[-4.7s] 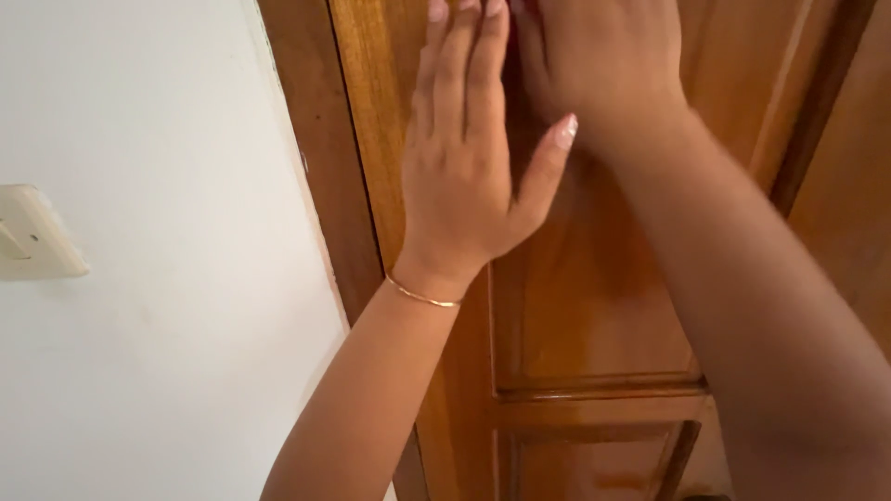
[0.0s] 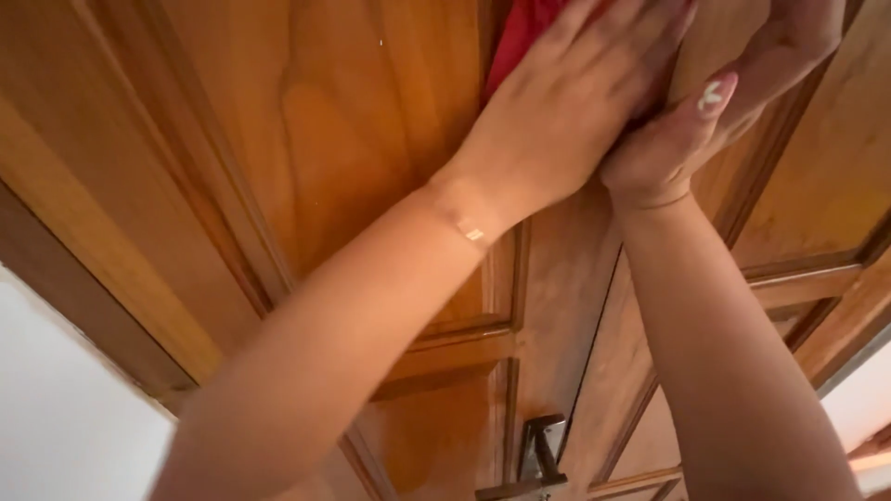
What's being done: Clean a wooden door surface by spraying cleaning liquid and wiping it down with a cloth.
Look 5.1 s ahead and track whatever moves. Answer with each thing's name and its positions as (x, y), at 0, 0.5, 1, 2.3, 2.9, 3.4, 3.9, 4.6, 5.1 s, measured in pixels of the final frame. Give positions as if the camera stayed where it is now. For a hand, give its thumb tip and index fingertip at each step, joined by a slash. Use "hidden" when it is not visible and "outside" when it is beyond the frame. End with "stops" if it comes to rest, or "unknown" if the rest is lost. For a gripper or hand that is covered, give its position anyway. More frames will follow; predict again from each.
red cloth: (536, 35) (525, 22) hidden (575, 213) (578, 186) (585, 176) (561, 165) (539, 141) (572, 223)
left hand: (648, 41)/(664, 17) (642, 66)/(648, 33) unknown
right hand: (712, 91)/outside (674, 112)/outside (658, 145)/(707, 50) (621, 261)/(657, 189) (653, 285)/(688, 178) (664, 295)/(696, 185) (646, 284)/(669, 190) (646, 289)/(657, 196) (678, 285)/(665, 198)

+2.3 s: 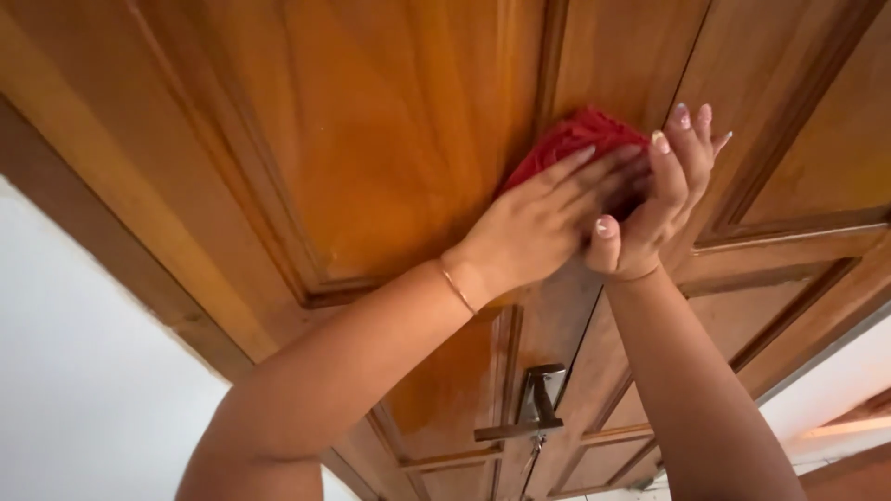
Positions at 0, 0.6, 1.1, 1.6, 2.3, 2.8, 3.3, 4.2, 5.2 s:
red cloth: (578, 156) (582, 125) (591, 112) (566, 99) (542, 70) (575, 167) (573, 218) (589, 192) (474, 258)
left hand: (598, 207)/(633, 161) (630, 168)/(653, 109) (631, 163)/(659, 104) (612, 147)/(630, 82) (600, 105)/(595, 38) (604, 203)/(629, 151) (589, 257)/(611, 214) (612, 242)/(632, 193) (479, 286)/(495, 253)
right hand: (620, 207)/(667, 128) (651, 232)/(704, 116) (662, 244)/(712, 124) (645, 232)/(681, 129) (644, 237)/(667, 135) (679, 234)/(676, 140) (651, 271)/(673, 188) (636, 289)/(652, 204) (529, 310)/(533, 242)

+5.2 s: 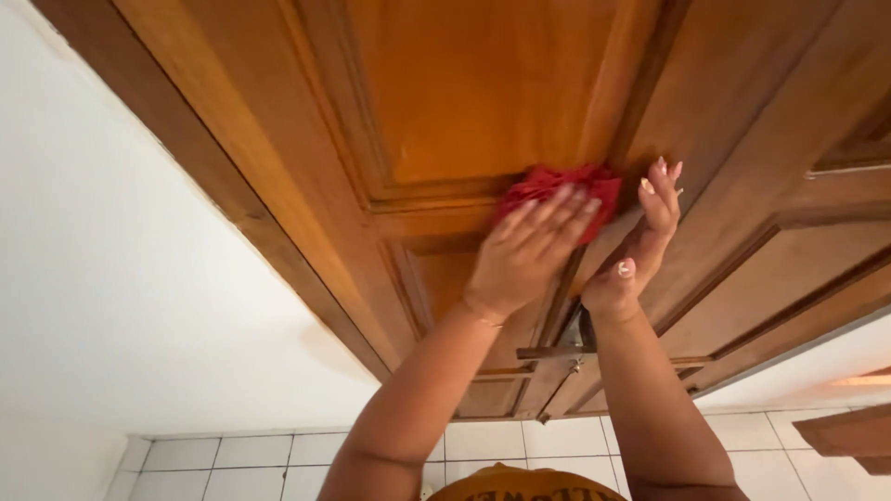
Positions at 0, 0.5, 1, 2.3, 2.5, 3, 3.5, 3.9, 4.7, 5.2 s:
red cloth: (557, 200) (562, 194) (629, 190) (547, 317) (545, 314) (637, 199) (628, 194) (582, 198) (472, 215) (342, 234)
left hand: (558, 231)/(583, 197) (587, 230)/(620, 194) (661, 239)/(696, 191) (559, 294)/(549, 269) (553, 322)/(536, 271) (611, 244)/(602, 246) (563, 234)/(558, 229) (517, 232)/(520, 236) (431, 257)/(416, 237) (300, 274)/(276, 244)
right hand: (630, 261)/(641, 186) (659, 275)/(674, 199) (704, 289)/(733, 213) (582, 289)/(587, 271) (585, 291)/(592, 282) (695, 278)/(739, 243) (575, 219)/(624, 170) (554, 220)/(575, 176) (454, 242)/(452, 203) (332, 275)/(310, 237)

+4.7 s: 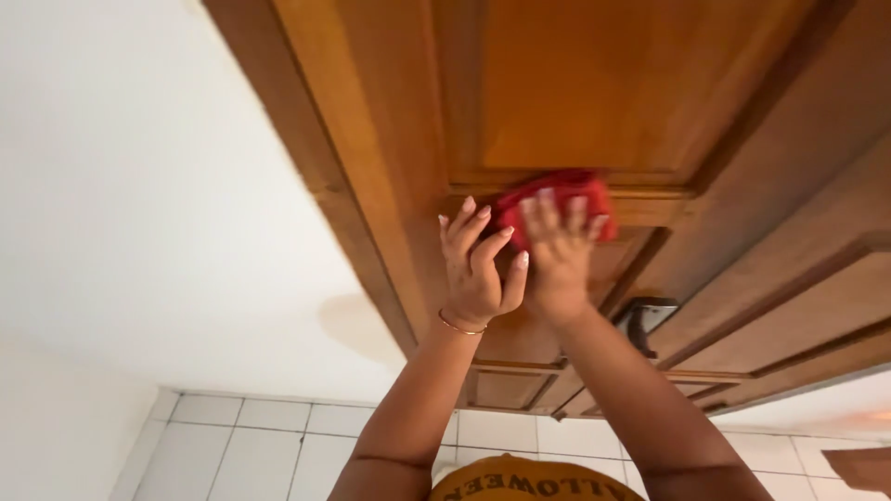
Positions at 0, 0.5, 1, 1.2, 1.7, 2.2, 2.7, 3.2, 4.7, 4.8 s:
red cloth: (554, 209) (417, 219) (430, 216) (398, 213) (389, 206) (481, 225) (515, 217) (511, 213) (708, 222) (709, 222)
left hand: (519, 248)/(507, 227) (385, 257)/(364, 225) (352, 267)/(336, 216) (345, 276)/(334, 225) (346, 274)/(337, 223) (384, 266)/(382, 219) (394, 268)/(390, 222) (435, 263)/(428, 216) (588, 248)/(544, 190) (590, 248)/(547, 190)
right hand: (530, 235)/(536, 196) (403, 259)/(385, 220) (399, 244)/(395, 206) (375, 252)/(360, 222) (364, 245)/(354, 215) (451, 251)/(450, 220) (468, 243)/(479, 209) (485, 240)/(492, 200) (670, 253)/(689, 209) (673, 256)/(703, 212)

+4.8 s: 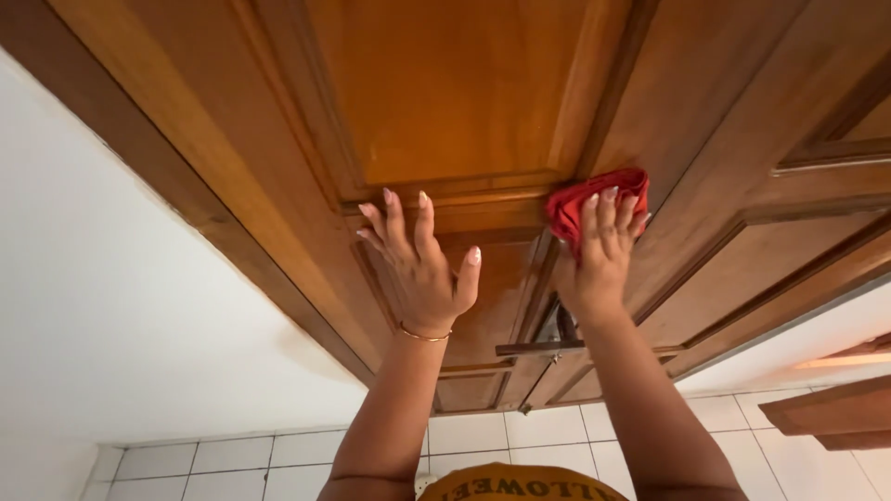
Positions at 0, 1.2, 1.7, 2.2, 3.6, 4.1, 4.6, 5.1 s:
red cloth: (597, 207) (600, 165) (636, 74) (570, 184) (381, 231) (406, 192) (407, 194) (386, 155)
left hand: (473, 247)/(424, 194) (560, 192)/(504, 95) (554, 192)/(497, 89) (466, 249)/(425, 168) (290, 289)/(243, 213) (292, 227)/(271, 120) (298, 230)/(274, 122) (314, 238)/(274, 130)
right hand: (572, 243)/(589, 199) (562, 201)/(562, 152) (595, 136)/(596, 63) (549, 223)/(547, 172) (365, 248)/(356, 242) (363, 224)/(367, 188) (364, 225)/(372, 186) (346, 185)/(351, 138)

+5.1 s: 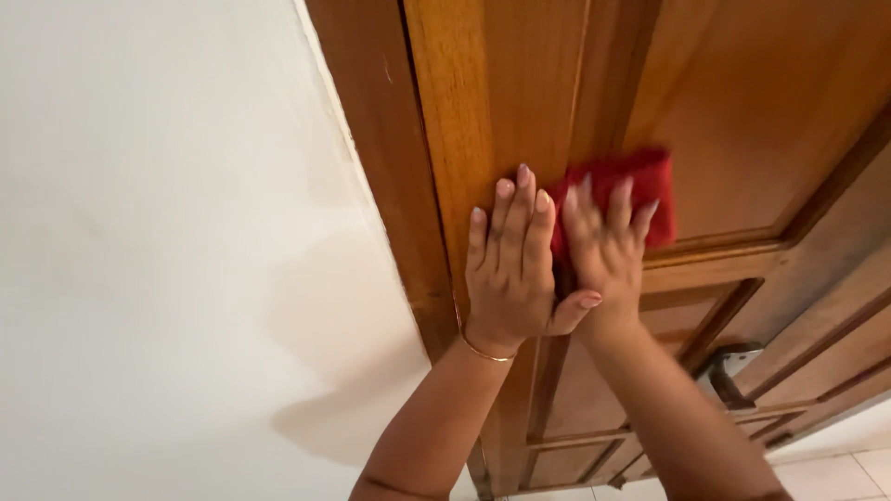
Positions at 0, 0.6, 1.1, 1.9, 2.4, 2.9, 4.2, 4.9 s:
red cloth: (613, 203) (625, 136) outside outside outside outside outside outside
left hand: (591, 290)/(533, 186) (602, 257)/(531, 142) outside outside outside outside outside outside
right hand: (559, 235)/(573, 189) (570, 181)/(588, 115) outside (584, 9)/outside outside outside outside outside

